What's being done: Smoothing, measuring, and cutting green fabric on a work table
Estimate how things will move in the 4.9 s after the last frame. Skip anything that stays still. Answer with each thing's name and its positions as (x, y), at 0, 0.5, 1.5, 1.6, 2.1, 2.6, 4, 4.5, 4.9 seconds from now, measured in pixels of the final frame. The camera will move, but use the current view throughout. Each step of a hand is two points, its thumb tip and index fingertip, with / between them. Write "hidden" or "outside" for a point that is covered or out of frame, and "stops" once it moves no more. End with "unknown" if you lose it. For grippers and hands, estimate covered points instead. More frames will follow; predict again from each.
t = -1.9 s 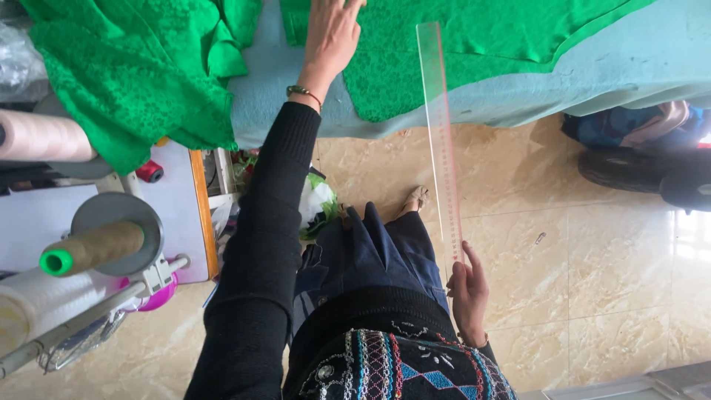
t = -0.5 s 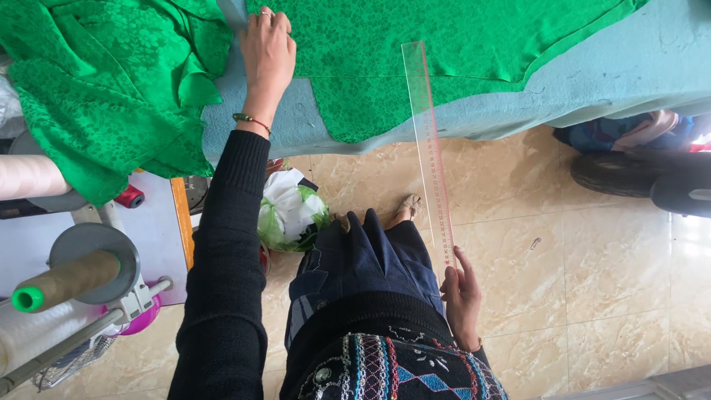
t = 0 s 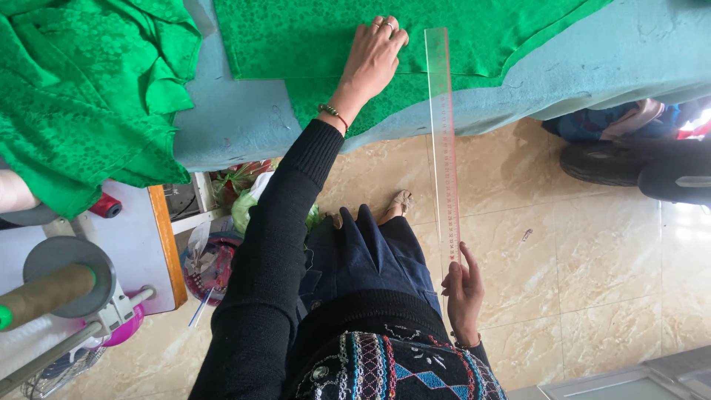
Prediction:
clear plastic ruler with red markings: (443, 150) (457, 148) (530, 119) (518, 110) (353, 118) (362, 167) (333, 185) stops
left hand: (388, 52)/(400, 45) (401, 61)/(411, 57) (490, 57)/(487, 49) (490, 58)/(488, 54) (330, 164)/(320, 153) (299, 144)/(319, 140) (282, 154)/(319, 144) stops
right hand: (455, 265)/(461, 245) (467, 261)/(473, 241) (534, 232)/(540, 213) (528, 227)/(533, 207) (425, 218)/(421, 192) (412, 277)/(414, 254) (381, 284)/(381, 262) (384, 281)/(384, 259) (386, 279)/(385, 257)

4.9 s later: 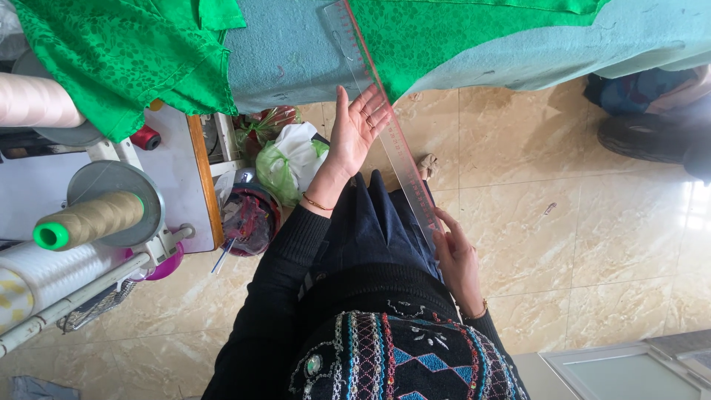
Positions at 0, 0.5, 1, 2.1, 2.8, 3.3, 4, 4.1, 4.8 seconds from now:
clear plastic ruler with red markings: (388, 126) (388, 126) (387, 126) (390, 127) (391, 129) (372, 71) outside outside outside
left hand: (337, 87)/(376, 84) (337, 86)/(376, 84) (340, 86)/(376, 84) (339, 84)/(376, 81) (337, 82)/(373, 79) (411, 134)/(414, 127) outside outside outside
right hand: (436, 234)/(437, 212) (435, 234)/(435, 212) (435, 233)/(435, 211) (439, 235)/(440, 212) (442, 234)/(442, 211) (430, 201)/(443, 167) outside outside outside

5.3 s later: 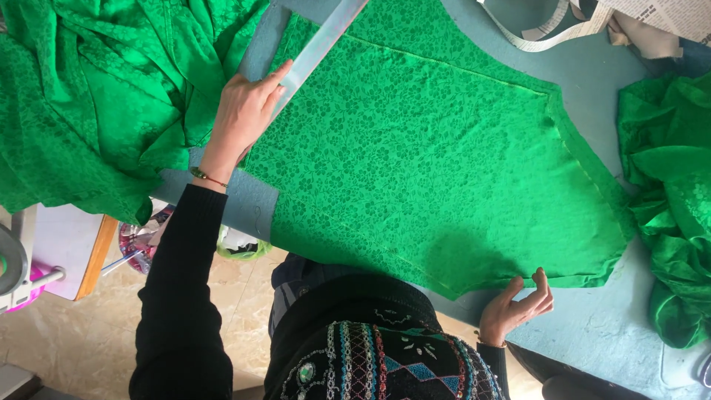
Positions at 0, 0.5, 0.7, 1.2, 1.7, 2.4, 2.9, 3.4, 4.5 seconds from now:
clear plastic ruler with red markings: (302, 67) (298, 69) (297, 70) (299, 77) (316, 121) (578, 248) outside outside outside
left hand: (283, 87)/(291, 61) (284, 83)/(291, 55) (286, 84)/(293, 55) (288, 89)/(296, 64) (314, 116)/(308, 70) (472, 275)/(489, 259) (546, 315)/(569, 288) (544, 311)/(569, 281) (602, 261)/(611, 250)
right hand: (523, 279)/(539, 273) (523, 277)/(539, 270) (523, 275)/(538, 269) (524, 276)/(539, 269) (438, 284)/(454, 262) (502, 341)/(505, 330) outside outside outside

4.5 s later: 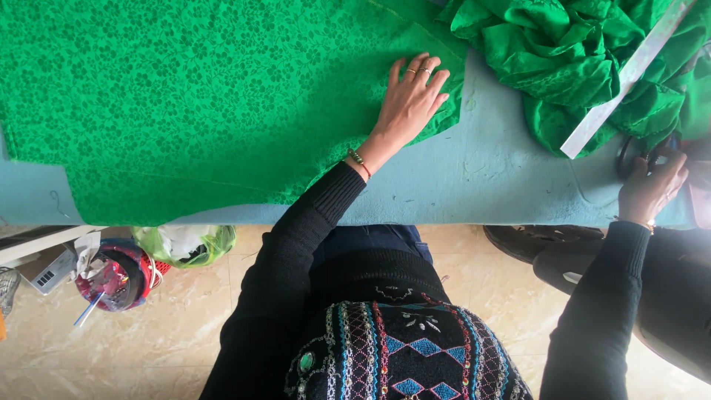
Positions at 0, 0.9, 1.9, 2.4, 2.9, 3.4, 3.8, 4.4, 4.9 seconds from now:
large black tailor's scissors: (655, 144) (684, 218) (545, 235) (537, 245) (467, 234) (459, 214) (458, 168) (460, 153) (459, 141)
left hand: (446, 93)/(444, 76) (445, 75)/(434, 28) (441, 111)/(430, 101) (452, 94)/(443, 85) (419, 236)/(419, 227) (404, 201)/(415, 172) (434, 167)/(442, 130) (437, 160)/(442, 122) (434, 157)/(439, 118)
right hand: (638, 166)/(658, 153) (666, 254)/(681, 275) (526, 284)/(517, 237) (514, 289)/(512, 243) (481, 257)/(454, 222) (487, 239)/(440, 227) (464, 204)/(449, 184) (457, 187)/(440, 174) (450, 180)/(429, 169)

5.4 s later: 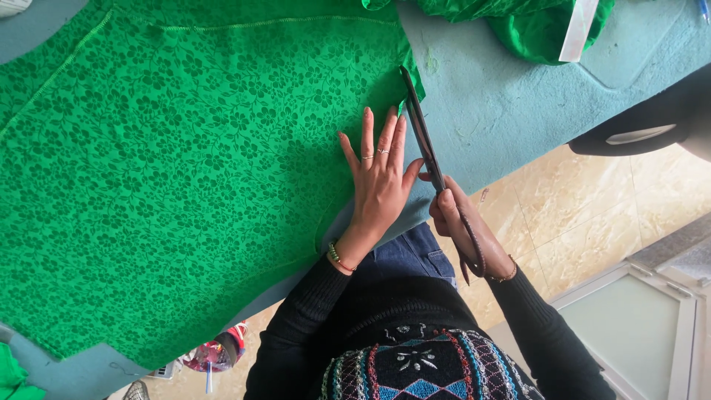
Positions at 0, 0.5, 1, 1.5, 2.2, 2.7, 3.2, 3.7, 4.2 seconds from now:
large black tailor's scissors: (437, 178) (421, 175) (410, 162) (403, 145) (400, 147) (402, 149) (464, 126) (494, 47) (490, 24)
left hand: (424, 157)/(404, 117) (418, 159)/(396, 113) (412, 165)/(392, 117) (399, 161)/(383, 115) (397, 161)/(379, 116) (396, 161)/(380, 117) (427, 161)/(412, 121) (451, 125)/(430, 89) (451, 116)/(429, 82)
right hand: (443, 188)/(416, 182) (429, 190)/(407, 186) (410, 179)/(391, 178) (403, 162)/(379, 158) (406, 158)/(378, 168) (409, 155)/(380, 164) (483, 133)/(449, 146) (517, 49)/(512, 83) (511, 28)/(484, 53)

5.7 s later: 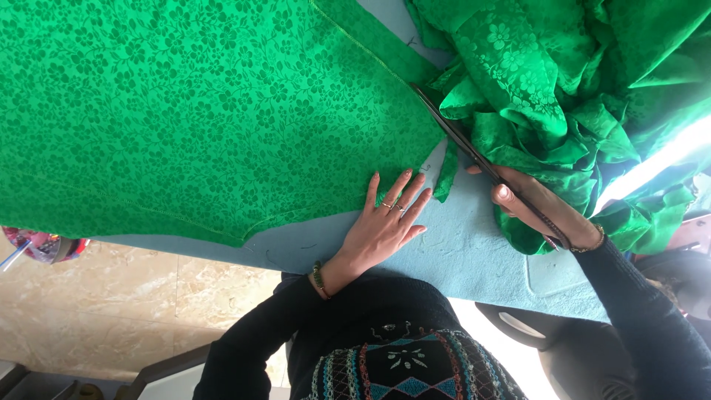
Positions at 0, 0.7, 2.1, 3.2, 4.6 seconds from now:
large black tailor's scissors: (487, 167) (473, 145) (432, 103) (392, 82) (368, 73)
left hand: (427, 224)/(433, 190) (426, 228)/(431, 188) (424, 230)/(428, 190) (311, 94)/(290, 44) (293, 27)/outside
right hand: (494, 182)/(472, 180) (486, 167)/(455, 156) (445, 125)/(423, 124) (399, 102)/(400, 120) (366, 96)/(380, 120)

